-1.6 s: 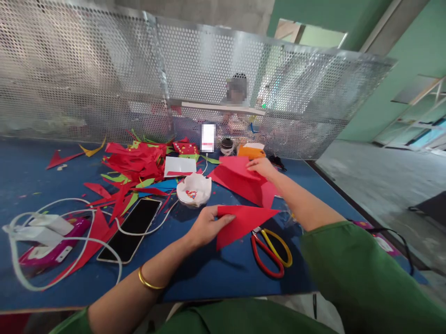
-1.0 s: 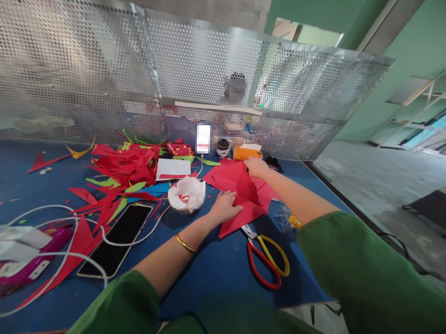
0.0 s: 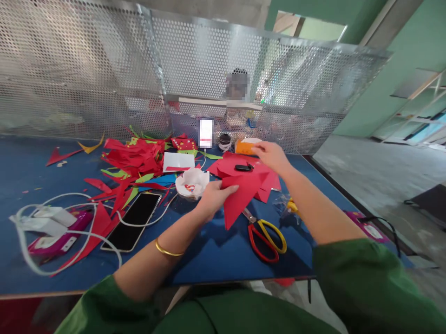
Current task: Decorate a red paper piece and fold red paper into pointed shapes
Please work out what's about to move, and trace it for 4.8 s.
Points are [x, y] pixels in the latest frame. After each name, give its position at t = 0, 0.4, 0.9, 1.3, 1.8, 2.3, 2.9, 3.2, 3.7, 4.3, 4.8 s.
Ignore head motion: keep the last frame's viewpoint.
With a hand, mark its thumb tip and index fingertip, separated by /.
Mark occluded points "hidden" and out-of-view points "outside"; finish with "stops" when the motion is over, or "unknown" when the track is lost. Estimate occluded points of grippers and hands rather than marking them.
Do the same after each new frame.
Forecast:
red paper triangle: [238, 195] [224, 215] [231, 223] [230, 230] [212, 222] [215, 218] [224, 212] [229, 200] [219, 221] [223, 231] [220, 234]
scissors with red and yellow handles: [262, 234] [262, 234] [262, 234] [262, 234] [262, 234] [262, 234] [262, 234] [262, 234] [259, 225] [260, 218] [265, 222]
left hand: [237, 185]/[239, 188] [224, 203]/[225, 205] [216, 236]/[220, 206] [219, 233]/[224, 214] [204, 206]/[208, 209] [209, 201]/[207, 211] [211, 198]/[216, 201] [219, 205]/[222, 201] [222, 209]/[221, 204] [226, 217]/[231, 209] [221, 220]/[228, 214]
right hand: [250, 149]/[251, 149] [232, 211]/[229, 214] [233, 212]/[233, 212] [231, 223]/[232, 223] [222, 241]/[231, 263] [248, 245]/[249, 229] [252, 217]/[246, 216] [246, 208]/[248, 214] [259, 227]/[254, 221] [262, 226]/[265, 211] [246, 232]/[227, 220]

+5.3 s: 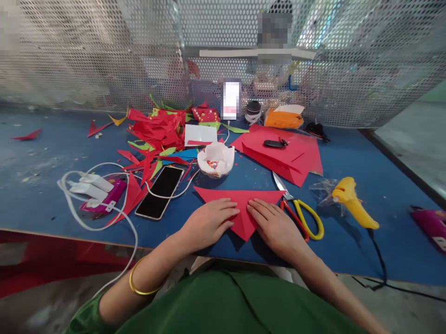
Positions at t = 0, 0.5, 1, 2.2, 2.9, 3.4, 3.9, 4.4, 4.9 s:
red paper triangle: [242, 209] [243, 205] [242, 201] [239, 201] [240, 201] [243, 200] [243, 201] [241, 202] [239, 200]
left hand: [233, 221]/[243, 213] [234, 226]/[239, 220] [229, 212]/[229, 216] [227, 209]/[223, 217] [227, 209]/[224, 215] [231, 215]/[241, 209] [243, 239]/[246, 218] [229, 234]/[232, 216] [231, 207]/[232, 214]
right hand: [257, 218]/[245, 207] [258, 220]/[248, 214] [254, 213]/[254, 217] [251, 208]/[260, 216] [250, 208]/[260, 216] [251, 208]/[260, 216] [275, 211]/[271, 198] [261, 236]/[254, 218] [250, 215]/[247, 214]

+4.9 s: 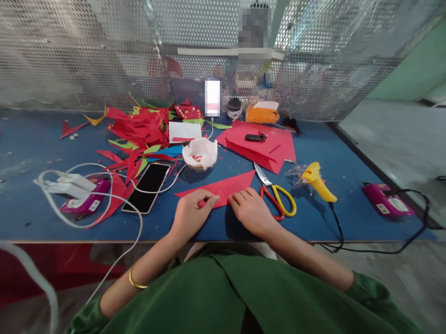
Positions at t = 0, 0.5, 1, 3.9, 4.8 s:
red paper triangle: [223, 190] [220, 192] [231, 178] [256, 167] [222, 159]
scissors with red and yellow handles: [273, 192] [273, 192] [273, 192] [273, 192] [266, 184]
left hand: [215, 196]/[216, 202] [227, 177]/[225, 176] [235, 174]/[234, 173] [258, 166]/[256, 167] [225, 161]/[224, 158]
right hand: [233, 203]/[232, 203] [238, 195]/[233, 192] [260, 177]/[252, 164] [154, 258]/[171, 245] [275, 196]/[275, 178]

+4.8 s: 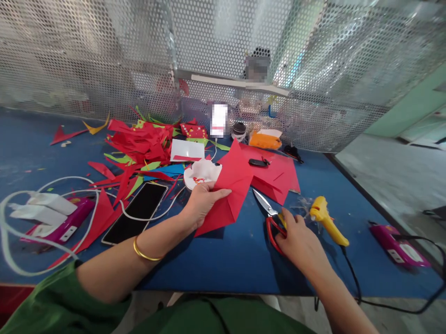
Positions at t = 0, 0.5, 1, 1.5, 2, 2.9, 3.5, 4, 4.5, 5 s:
red paper triangle: [230, 188] [235, 187] [237, 191] [239, 198] [231, 187] [225, 184] stops
scissors with red and yellow handles: [273, 218] [265, 190] [264, 197] [273, 197] [276, 188] [266, 213] [265, 215] stops
left hand: [233, 191]/[232, 188] [238, 191]/[233, 188] [244, 204]/[241, 199] [244, 209]/[240, 203] [237, 192]/[232, 190] [229, 186]/[224, 185] [233, 194]/[226, 190] stops
right hand: [283, 232]/[282, 211] [251, 186]/[252, 182] [243, 199]/[253, 206] [256, 192]/[261, 186] [260, 190]/[262, 181] [271, 223]/[247, 206] [272, 228]/[260, 227] [269, 229]/[260, 228] [270, 229]/[261, 229] [267, 229]/[253, 225]

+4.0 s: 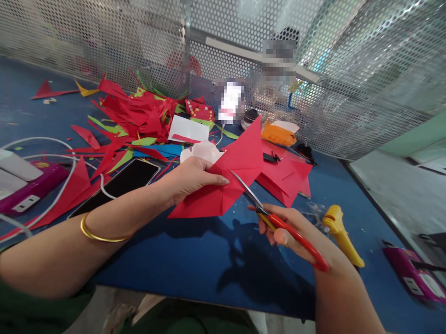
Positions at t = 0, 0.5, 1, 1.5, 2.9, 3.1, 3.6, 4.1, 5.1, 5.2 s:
left hand: [233, 183]/[227, 181] [232, 183]/[226, 181] [233, 183]/[227, 181] [235, 185]/[228, 178] [228, 173]/[227, 178] [228, 174]/[227, 179] [223, 168]/[226, 175] [225, 171]/[225, 178] stops
right hand: [280, 238]/[262, 231] [282, 238]/[264, 233] [276, 237]/[254, 227] [268, 234]/[251, 225] [255, 225]/[250, 223] [254, 226]/[248, 220] [254, 224]/[249, 215] [266, 240]/[251, 215] [255, 226]/[249, 220] [256, 226]/[248, 217]

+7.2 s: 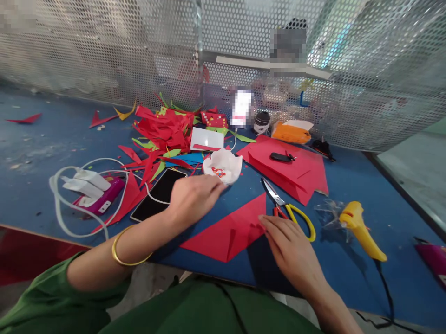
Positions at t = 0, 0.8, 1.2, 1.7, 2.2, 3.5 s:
red paper triangle: [231, 232] [231, 232] [231, 232] [231, 232] [247, 224] [241, 229]
left hand: [224, 184]/[220, 190] [224, 183]/[226, 185] [223, 184]/[226, 182] [232, 197]/[227, 163] [244, 230]/[251, 236] [239, 229]/[242, 227]
right hand: [271, 232]/[258, 219] [271, 219]/[268, 211] [270, 218]/[267, 210] [270, 219]/[268, 211] [259, 239]/[255, 237] [259, 232]/[258, 233]

